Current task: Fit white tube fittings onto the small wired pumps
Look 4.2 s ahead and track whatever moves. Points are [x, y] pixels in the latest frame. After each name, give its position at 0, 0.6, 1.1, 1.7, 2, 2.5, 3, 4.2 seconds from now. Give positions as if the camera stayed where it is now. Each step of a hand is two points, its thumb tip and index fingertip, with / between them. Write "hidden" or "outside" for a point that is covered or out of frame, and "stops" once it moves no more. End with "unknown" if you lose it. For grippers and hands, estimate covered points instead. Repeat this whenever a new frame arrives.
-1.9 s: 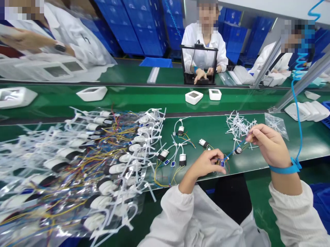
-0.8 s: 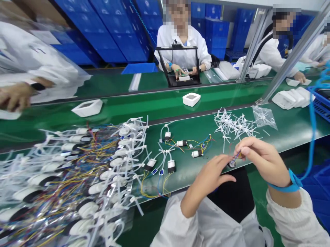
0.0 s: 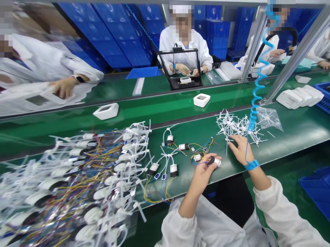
small black-and-white wired pump: [214, 162] [213, 161] [215, 169] [207, 168] [209, 168] [208, 164] [210, 161] [212, 161]
white branched tube fitting: [227, 142] [227, 154] [222, 155] [220, 159] [223, 158] [226, 154] [228, 154] [228, 155]
left hand: [217, 163]/[216, 156] [216, 163]/[214, 158] [220, 166]/[220, 165] [211, 161]/[213, 165] [215, 162]/[217, 166] [214, 165]/[212, 161] [213, 162]/[212, 158] [215, 163]/[214, 160]
right hand: [229, 142]/[227, 138] [228, 151]/[226, 150] [224, 157]/[219, 159] [224, 154]/[218, 147] [217, 165]/[214, 161] [218, 157]/[220, 157] [218, 158]/[223, 156] [219, 159]/[224, 159]

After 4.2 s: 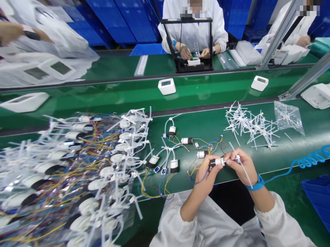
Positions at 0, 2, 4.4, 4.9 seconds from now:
small black-and-white wired pump: [217, 162] [215, 165] [197, 162] [198, 162]
white branched tube fitting: [237, 158] [236, 164] [213, 155] [213, 154]
left hand: [220, 164]/[219, 160] [222, 166]/[219, 160] [199, 166]/[200, 158] [199, 165]/[200, 157]

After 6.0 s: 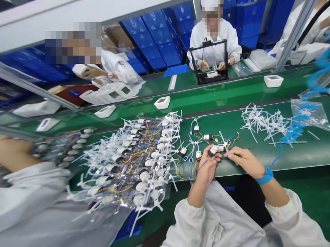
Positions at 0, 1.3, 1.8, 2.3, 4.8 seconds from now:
small black-and-white wired pump: [213, 150] [213, 159] [213, 159] [214, 161] hidden
white branched tube fitting: [225, 145] [227, 152] [227, 151] [227, 152] hidden
left hand: [217, 159]/[213, 147] [220, 162]/[216, 155] [219, 161]/[217, 155] [221, 162]/[217, 156] [226, 157]/[223, 150]
right hand: [226, 155]/[223, 158] [222, 162]/[222, 162] stops

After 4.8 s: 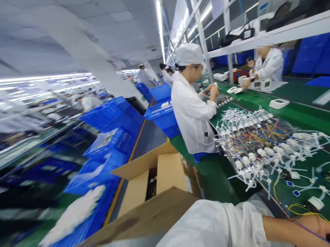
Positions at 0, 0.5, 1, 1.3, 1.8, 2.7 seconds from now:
small black-and-white wired pump: hidden hidden outside [328, 232] [300, 177] [300, 177]
white branched tube fitting: hidden hidden outside outside [314, 169] [314, 169]

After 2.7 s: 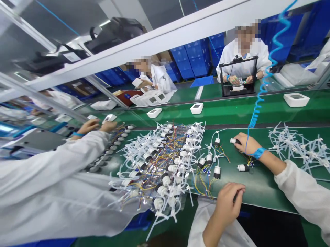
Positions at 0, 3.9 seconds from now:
small black-and-white wired pump: [235, 141] [251, 130]
left hand: [241, 191]/[248, 191] outside
right hand: [236, 144]/[233, 143] [250, 132]/[248, 123]

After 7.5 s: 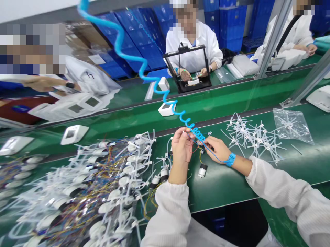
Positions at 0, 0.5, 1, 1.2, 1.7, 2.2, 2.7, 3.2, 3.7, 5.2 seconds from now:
small black-and-white wired pump: [203, 170] [203, 170] [203, 170] [203, 170] [203, 170] [202, 169] [202, 168] [202, 167] [202, 160] [204, 161]
small black-and-white wired pump: [201, 142] [199, 142] [196, 142] [195, 140] [197, 143] [196, 142] [197, 142] [195, 142] stops
left hand: [187, 132]/[185, 130] [183, 131]/[182, 130] [178, 131]/[177, 130] [178, 131]/[178, 129] [180, 131]/[179, 130] [178, 132]/[177, 130] [179, 130]/[178, 130] [176, 132]/[176, 130] stops
right hand: [205, 148]/[200, 147] [201, 153]/[202, 154] [202, 153]/[199, 151] [202, 156]/[196, 151] [201, 155]/[199, 152] [201, 151]/[204, 150] [202, 152]/[207, 149] [202, 148]/[204, 149] [205, 142]/[209, 142] [203, 143]/[203, 139]

